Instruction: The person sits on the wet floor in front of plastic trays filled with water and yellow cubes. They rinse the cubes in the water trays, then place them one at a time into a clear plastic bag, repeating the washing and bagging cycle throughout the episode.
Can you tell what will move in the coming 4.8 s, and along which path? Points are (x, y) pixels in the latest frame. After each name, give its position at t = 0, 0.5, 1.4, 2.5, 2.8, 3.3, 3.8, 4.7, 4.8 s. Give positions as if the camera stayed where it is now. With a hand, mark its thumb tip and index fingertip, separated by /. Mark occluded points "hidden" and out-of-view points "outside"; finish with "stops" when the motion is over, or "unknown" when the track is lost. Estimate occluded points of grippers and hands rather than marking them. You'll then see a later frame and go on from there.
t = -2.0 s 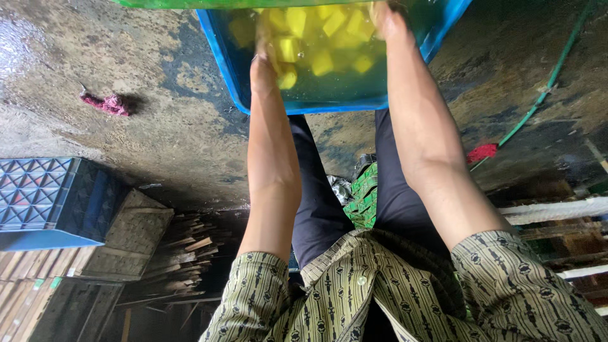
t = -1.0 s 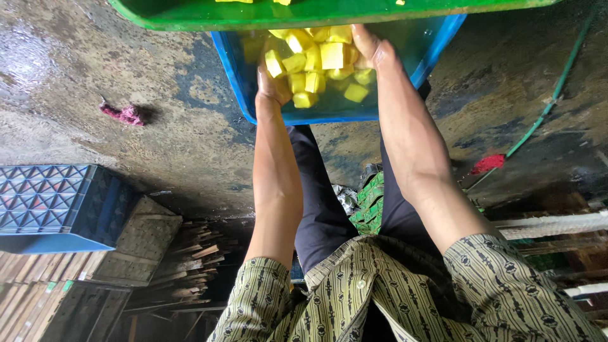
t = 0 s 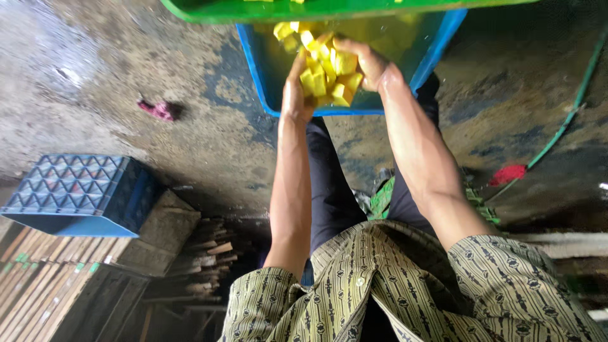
handful of yellow cubes: (328, 71) outside outside stops
clear plastic bag: hidden hidden hidden outside outside (512, 8) (468, 55) outside outside
left hand: (299, 57)/(316, 51) outside outside (375, 35)/(368, 23) outside (469, 59)/(464, 53) (433, 66)/(416, 54) outside outside
right hand: (338, 42)/(319, 46) outside outside outside outside (495, 57)/(497, 40) (516, 76)/(512, 50) outside outside

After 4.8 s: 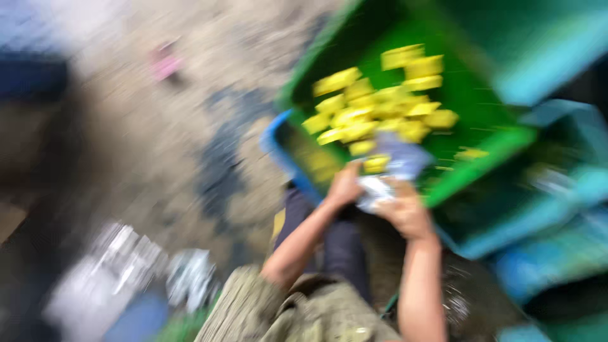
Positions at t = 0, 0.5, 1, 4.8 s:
clear plastic bag: (376, 192) (394, 195) (378, 193) (306, 171)
left hand: (374, 184)/(368, 163) (381, 187)/(383, 173) (366, 181)/(370, 166) (298, 169)/(293, 157)
right hand: (388, 205)/(391, 186) (411, 205)/(420, 187) (385, 198)/(391, 192) unknown

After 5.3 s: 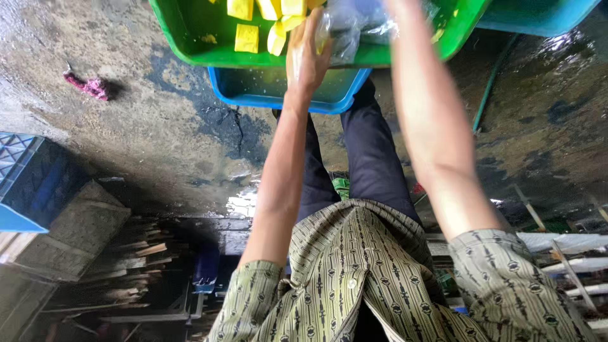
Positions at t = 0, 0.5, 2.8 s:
clear plastic bag: (340, 36) (321, 44) (361, 36)
left hand: (331, 40)/(318, 8) (318, 26)/(310, 18) (335, 38)/(332, 26)

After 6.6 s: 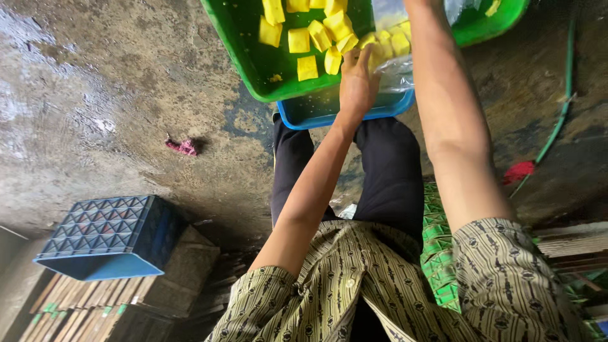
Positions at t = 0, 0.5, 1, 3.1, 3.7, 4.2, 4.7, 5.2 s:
clear plastic bag: hidden hidden hidden outside (343, 110) (344, 85) (393, 102) (355, 98)
left hand: (376, 77)/(372, 46) (369, 83)/(364, 47) (373, 70)/(373, 56) (375, 6)/(366, 31) (330, 96)/(321, 102) (311, 115)/(310, 104) (357, 123)/(358, 96) (325, 115)/(326, 91)

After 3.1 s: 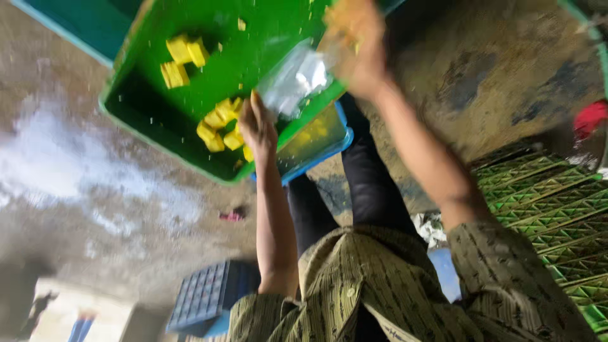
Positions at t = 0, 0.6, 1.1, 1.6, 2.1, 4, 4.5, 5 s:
clear plastic bag: (299, 74) (254, 180) (270, 151) (311, 148) (297, 149) (267, 167) (272, 165) (268, 169)
left hand: (256, 97)/(266, 110) (237, 177)/(238, 181) (258, 180)/(253, 174) (293, 173)/(284, 154) (280, 171)/(272, 154) (262, 179)/(262, 182) (268, 177)/(268, 179) (264, 180)/(265, 180)
right hand: (301, 93)/(291, 47) (255, 177)/(257, 174) (286, 157)/(281, 158) (310, 134)/(294, 117) (310, 126)/(300, 106) unknown

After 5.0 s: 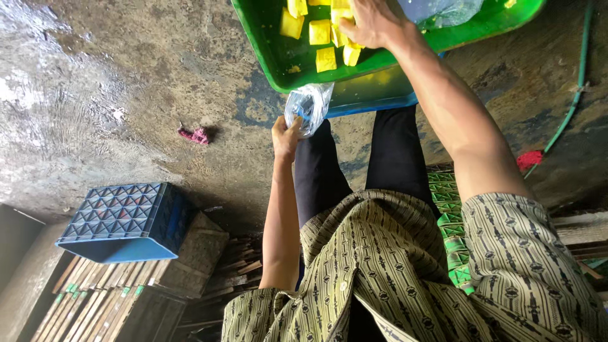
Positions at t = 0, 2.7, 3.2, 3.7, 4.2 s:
clear plastic bag: (308, 107) (350, 18) (297, 42) (277, 120) (292, 115)
yellow cube: (342, 13) (342, 9) (321, 66) (296, 121) (312, 116)
yellow cube: (351, 54) (351, 54) (351, 54) (353, 51) (381, 32)
left hand: (299, 118)/(298, 118) (359, 5)/outside (311, 53)/(323, 45) (285, 121)/(293, 110) (303, 115)/(309, 102)
right hand: (343, 27)/(350, 1) (376, 8)/(387, 18) (364, 27)/(383, 15) (362, 47)/(374, 29) (375, 40)/(395, 0)

